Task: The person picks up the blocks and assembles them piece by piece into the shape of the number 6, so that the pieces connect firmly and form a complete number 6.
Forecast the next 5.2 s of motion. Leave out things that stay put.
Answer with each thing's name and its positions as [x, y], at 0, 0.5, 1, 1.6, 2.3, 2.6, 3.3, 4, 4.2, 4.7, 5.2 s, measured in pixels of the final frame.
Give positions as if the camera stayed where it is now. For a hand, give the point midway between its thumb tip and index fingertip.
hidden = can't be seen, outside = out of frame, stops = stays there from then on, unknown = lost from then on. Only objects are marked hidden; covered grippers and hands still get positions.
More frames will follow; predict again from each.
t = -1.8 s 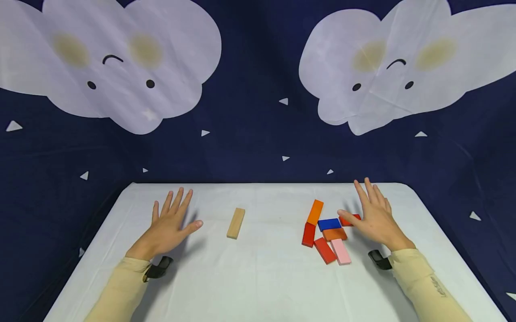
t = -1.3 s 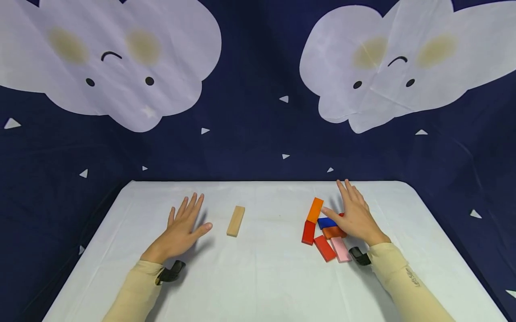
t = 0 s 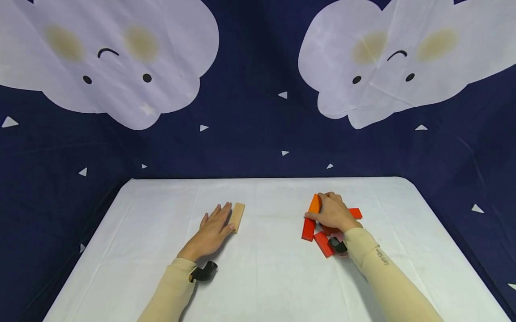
bright orange block: [314, 205] [313, 204] [313, 202] [299, 196] [272, 195] [265, 192] [253, 190] [247, 191] stops
right hand: [314, 204] [313, 203] [313, 202] [299, 197] [272, 194] [264, 194] [251, 193] [246, 193] [246, 193] [248, 189] [270, 182]

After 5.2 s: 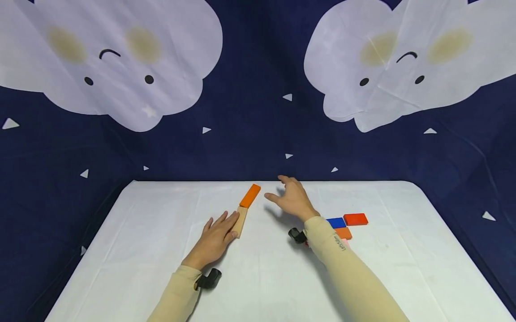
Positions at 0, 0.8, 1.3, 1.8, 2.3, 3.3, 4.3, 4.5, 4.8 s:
deep red block: [313, 233] [313, 233] [313, 233] [313, 234] [312, 234] [287, 237] [260, 244] [256, 245] [248, 248]
left hand: [238, 223] [236, 218] [240, 206] stops
right hand: [273, 186] [307, 210] [315, 226] [311, 234] [310, 234] [285, 238] [257, 245] [252, 246] [245, 249]

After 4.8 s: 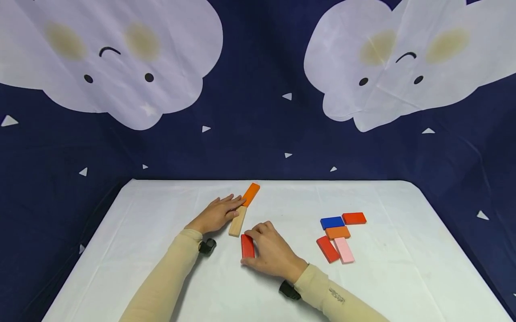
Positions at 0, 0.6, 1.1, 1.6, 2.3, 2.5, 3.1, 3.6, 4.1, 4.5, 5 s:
deep red block: [248, 247] [237, 248] stops
right hand: [244, 248] [234, 250] [231, 250] [231, 250] [232, 250] [238, 247] [273, 233] [300, 235] [317, 240] [323, 248] [324, 251]

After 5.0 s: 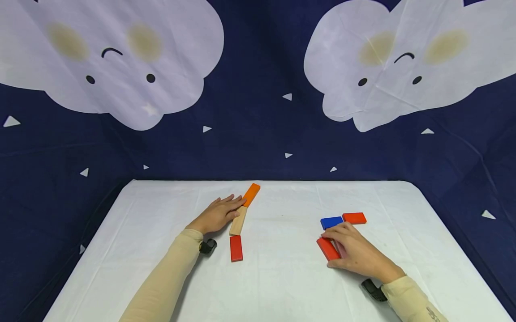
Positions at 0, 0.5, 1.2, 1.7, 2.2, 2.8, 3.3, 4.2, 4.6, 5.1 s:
coral red block: [329, 249] [321, 250] [296, 255] [279, 260] [266, 266] [258, 271] [252, 272] [249, 273] stops
right hand: [324, 251] [317, 253] [292, 258] [274, 264] [262, 271] [254, 277] [249, 277] stops

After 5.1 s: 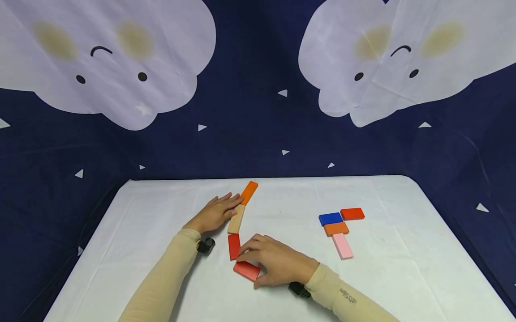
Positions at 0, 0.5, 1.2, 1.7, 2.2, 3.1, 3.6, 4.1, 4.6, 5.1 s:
light pink block: [343, 246] [343, 246] [343, 246] [343, 246] [342, 246] [341, 249] [341, 250] [334, 251] [313, 253] [291, 260]
right hand: [245, 275] [281, 254] [324, 241] [336, 243] [339, 248] [340, 252] [341, 253] [334, 253] [313, 255] [292, 263]

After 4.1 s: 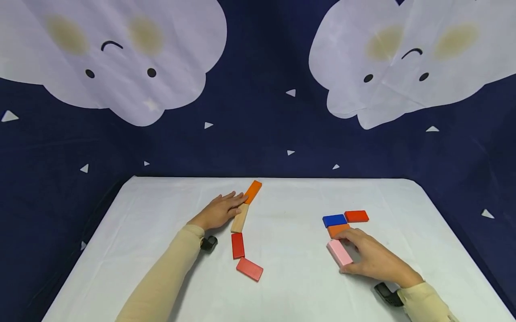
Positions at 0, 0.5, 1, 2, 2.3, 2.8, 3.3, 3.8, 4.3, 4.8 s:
light pink block: [339, 253] [318, 254] [296, 260] [283, 268] [281, 270] [280, 270] stops
right hand: [338, 255] [317, 256] [296, 263] [282, 271] [281, 273] [279, 270] [283, 272] [280, 273] [286, 263] [311, 237]

